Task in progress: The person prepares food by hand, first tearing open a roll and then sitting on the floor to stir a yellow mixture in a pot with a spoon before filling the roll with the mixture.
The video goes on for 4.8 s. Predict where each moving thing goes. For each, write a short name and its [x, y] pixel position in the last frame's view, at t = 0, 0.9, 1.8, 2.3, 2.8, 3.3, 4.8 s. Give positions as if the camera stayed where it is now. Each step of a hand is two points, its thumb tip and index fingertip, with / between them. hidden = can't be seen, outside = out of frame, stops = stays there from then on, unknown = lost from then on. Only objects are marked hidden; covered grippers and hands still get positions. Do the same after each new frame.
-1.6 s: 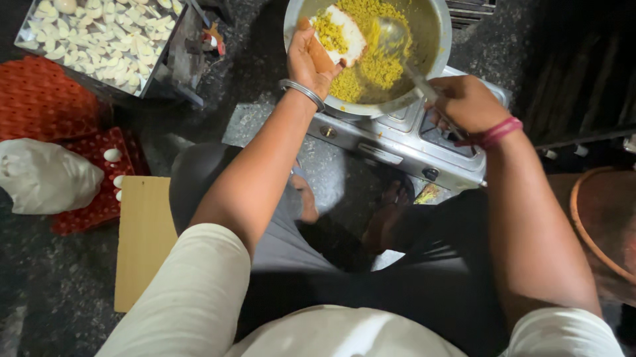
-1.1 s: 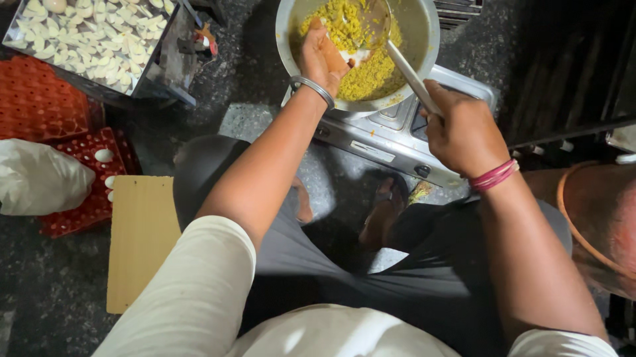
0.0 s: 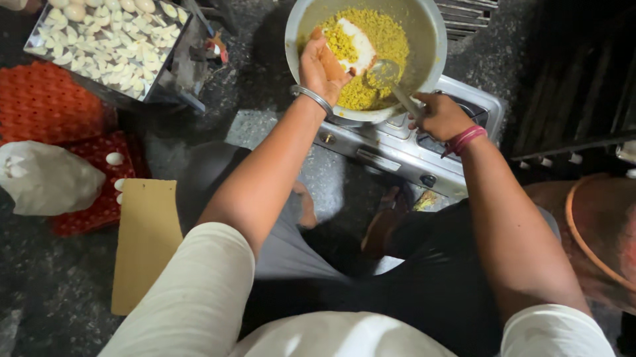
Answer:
split bread roll: [345, 48] [352, 53] [382, 79] [385, 81] [393, 81] [389, 80] [381, 74]
long metal spoon: [403, 97] [435, 87] stops
left hand: [322, 40]/[328, 32] [329, 40]/[337, 31] [355, 62]/[375, 50] [360, 66]/[375, 56] [367, 61]/[389, 54] [362, 61]/[381, 53] [361, 61]/[373, 49]
right hand: [420, 123]/[412, 100] [451, 75]/[491, 26] [425, 84]/[427, 65] [396, 98]/[388, 78] [446, 75]/[449, 69] [440, 77]/[444, 73] [406, 92]/[414, 73]

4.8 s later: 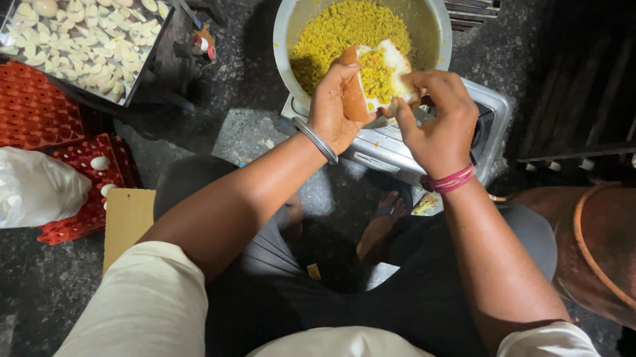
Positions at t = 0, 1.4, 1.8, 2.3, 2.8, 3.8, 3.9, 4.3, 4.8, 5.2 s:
split bread roll: [376, 80] [368, 74] [362, 68] [364, 72] [368, 84] [377, 95] [378, 97] [371, 99] [345, 64] [298, 18]
long metal spoon: [423, 119] [423, 119] [423, 119] [423, 119] [423, 119] [423, 119] [423, 119] [423, 119] [404, 113] [384, 97]
small torn piece of bread: hidden hidden [403, 112] [411, 92] [418, 87] [433, 76] [446, 93] hidden hidden hidden
left hand: [352, 67]/[367, 52] [347, 59]/[368, 48] [337, 52]/[351, 34] [342, 56]/[358, 45] [351, 70]/[359, 57] [360, 77]/[375, 71] [359, 78]/[380, 72] [351, 84]/[367, 71] [317, 45]/[336, 30] [265, 6]/outside
right hand: [402, 103]/[409, 83] [406, 100]/[410, 94] [401, 116]/[403, 108] [419, 96]/[421, 88] [382, 110]/[384, 93] [449, 87]/[451, 74] [461, 102]/[465, 94] [554, 179]/[563, 163] [430, 113]/[447, 91] [393, 120]/[404, 108]

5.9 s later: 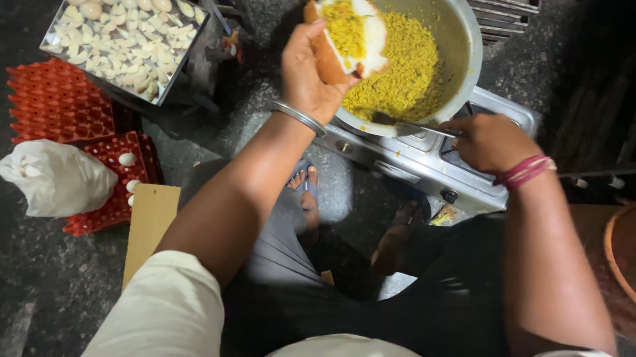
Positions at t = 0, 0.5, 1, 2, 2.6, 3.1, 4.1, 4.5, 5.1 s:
split bread roll: [347, 38] [378, 64] [418, 118] [421, 121] [431, 113] [481, 124] [532, 148] [499, 165] [470, 178]
long metal spoon: [425, 128] [420, 111] [413, 99] stops
left hand: [315, 23]/[339, 7] [352, 45]/[376, 38] [400, 96]/[415, 94] [401, 96]/[420, 93] [406, 85]/[429, 77] [458, 91]/[483, 94] [506, 124]/[512, 125] [468, 159]/[477, 148] [445, 181]/[443, 165]
right hand: [460, 142]/[443, 127] [451, 112]/[461, 93] [450, 108]/[446, 91] [432, 128]/[431, 113] [467, 113]/[449, 107] [509, 130]/[502, 110] [554, 154]/[552, 140] [514, 174]/[512, 162] [480, 192]/[481, 184]

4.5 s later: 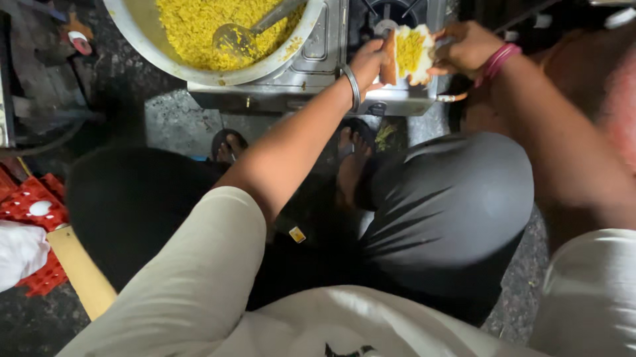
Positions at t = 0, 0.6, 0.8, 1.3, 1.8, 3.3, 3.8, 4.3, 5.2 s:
split bread roll: [408, 55] [395, 84] [394, 85] [375, 74] stops
long metal spoon: [272, 18] [272, 18] [272, 18] [272, 18] outside outside outside outside outside
left hand: [387, 61]/[393, 45] [379, 94]/[372, 78] [377, 97]/[368, 82] [367, 125]/[348, 114] outside outside outside unknown
right hand: [432, 57]/[428, 45] [415, 91]/[413, 82] [417, 90]/[416, 82] [428, 74]/[427, 69] outside outside outside outside outside

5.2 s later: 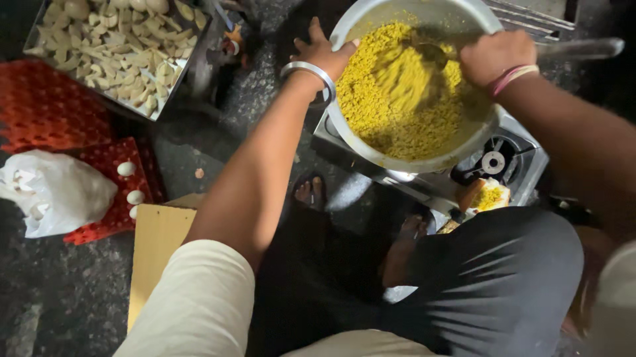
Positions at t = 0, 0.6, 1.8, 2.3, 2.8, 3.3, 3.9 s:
long metal spoon: [512, 52] [505, 40] [481, 49] [449, 118] [519, 40] [493, 90] [464, 24]
left hand: [358, 44]/[311, 14] [362, 40]/[317, 14] [367, 51]/[322, 21] [328, 24]/[305, 49] [322, 22]/[301, 44] [292, 33]/[301, 53] [303, 15]/[302, 42]
right hand: [470, 77]/[483, 68] [467, 47]/[472, 45] [451, 50]/[456, 53] [416, 125]/[415, 113] [480, 61]/[482, 58] [454, 131]/[459, 109] [475, 39]/[477, 38]

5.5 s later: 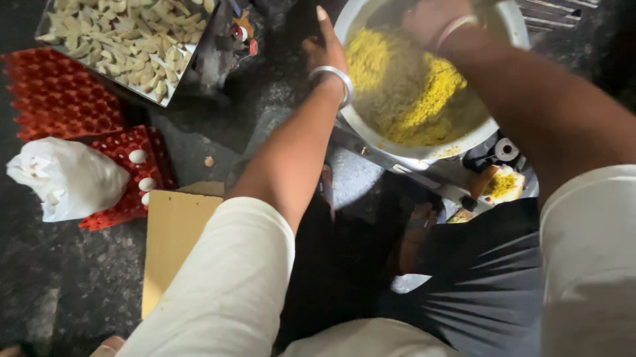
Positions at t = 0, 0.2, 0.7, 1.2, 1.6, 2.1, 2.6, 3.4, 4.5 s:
long metal spoon: [442, 15] [458, 51] [542, 54] [512, 17] [520, 70] [450, 93] [485, 83] [482, 25] [505, 41]
left hand: [320, 13]/[313, 38] [302, 14]/[297, 34] outside/[308, 15] [334, 8]/[319, 24] [319, 8]/[313, 25] [307, 9]/[299, 25] [321, 2]/[304, 18] [338, 15]/[302, 6] [340, 17]/[312, 17]
right hand: [418, 24]/[422, 26] [429, 70]/[434, 75] [513, 59]/[521, 59] [530, 28]/[542, 28] [507, 85]/[516, 84] [429, 94]/[453, 95] [515, 98]/[522, 89] [455, 38]/[463, 41] [479, 54]/[483, 50]

